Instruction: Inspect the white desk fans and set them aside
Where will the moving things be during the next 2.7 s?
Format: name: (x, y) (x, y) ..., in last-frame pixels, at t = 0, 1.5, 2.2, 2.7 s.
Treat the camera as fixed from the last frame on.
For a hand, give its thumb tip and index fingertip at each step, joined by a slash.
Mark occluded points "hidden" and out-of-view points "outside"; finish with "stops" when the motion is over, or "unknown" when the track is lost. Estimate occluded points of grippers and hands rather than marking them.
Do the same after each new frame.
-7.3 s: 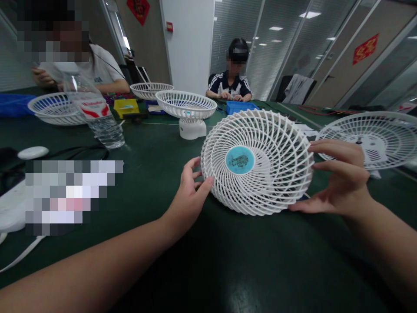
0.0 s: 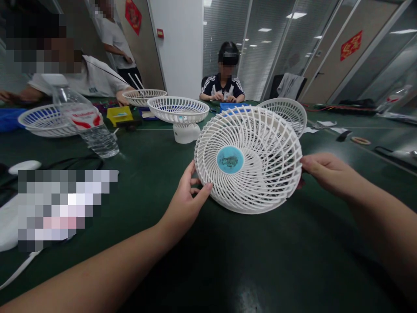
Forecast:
white spiral front grille with blue badge: (248, 159) (247, 161) (244, 160) (227, 152)
white desk fan body with rear grille: (251, 165) (251, 166) (249, 164) (237, 157)
left hand: (211, 182)/(196, 159) (204, 174)/(197, 158) (215, 190)/(198, 158) (212, 191)/(206, 160)
right hand: (298, 163)/(295, 184) (291, 176)/(282, 185) (288, 159)/(280, 176) (292, 160)/(271, 152)

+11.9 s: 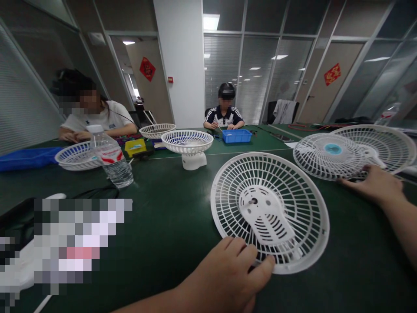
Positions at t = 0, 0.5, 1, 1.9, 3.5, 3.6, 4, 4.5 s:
white spiral front grille with blue badge: (328, 156) (308, 161) (288, 166) (286, 165) (286, 165) (286, 166) (286, 165) hidden
white desk fan body with rear grille: (268, 210) (266, 209) (267, 208) (269, 208) (251, 198) stops
left hand: (257, 290)/(273, 260) (261, 294)/(274, 261) (264, 294)/(274, 263) (246, 267)/(248, 273) (242, 261)/(244, 266) (243, 264)/(245, 268) (249, 271)/(248, 268) (261, 306)/(250, 256)

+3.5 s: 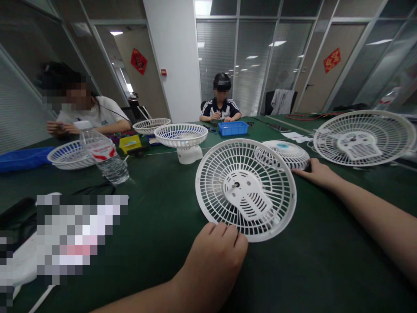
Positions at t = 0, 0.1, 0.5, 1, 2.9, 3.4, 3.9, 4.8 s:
white spiral front grille with blue badge: (282, 155) (283, 156) (283, 156) hidden (281, 155) (271, 148) (259, 138) (246, 177)
white desk fan body with rear grille: (246, 189) (247, 190) (247, 189) (247, 189) (246, 178) stops
left hand: (237, 248)/(239, 253) (238, 251)/(240, 255) (243, 257)/(242, 255) (255, 289)/(245, 244) (264, 278)/(259, 237) (264, 279)/(259, 237) (263, 280)/(257, 236) (255, 265)/(247, 236)

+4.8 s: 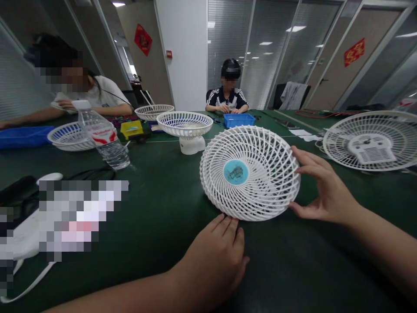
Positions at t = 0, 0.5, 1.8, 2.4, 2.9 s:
left hand: (251, 260)/(245, 231) (250, 259)/(245, 230) (208, 186)/(205, 172) stops
right hand: (288, 202)/(293, 173) (301, 196)/(297, 175) (292, 191)/(298, 161) (293, 191)/(298, 164) (293, 193)/(298, 168)

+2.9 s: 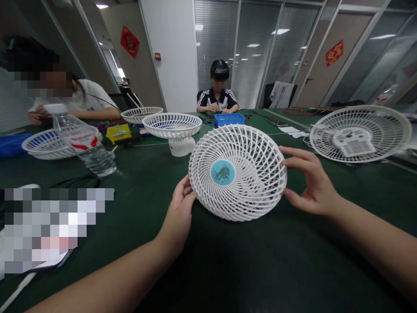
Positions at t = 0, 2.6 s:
left hand: (197, 189)/(193, 174) (188, 217)/(191, 193)

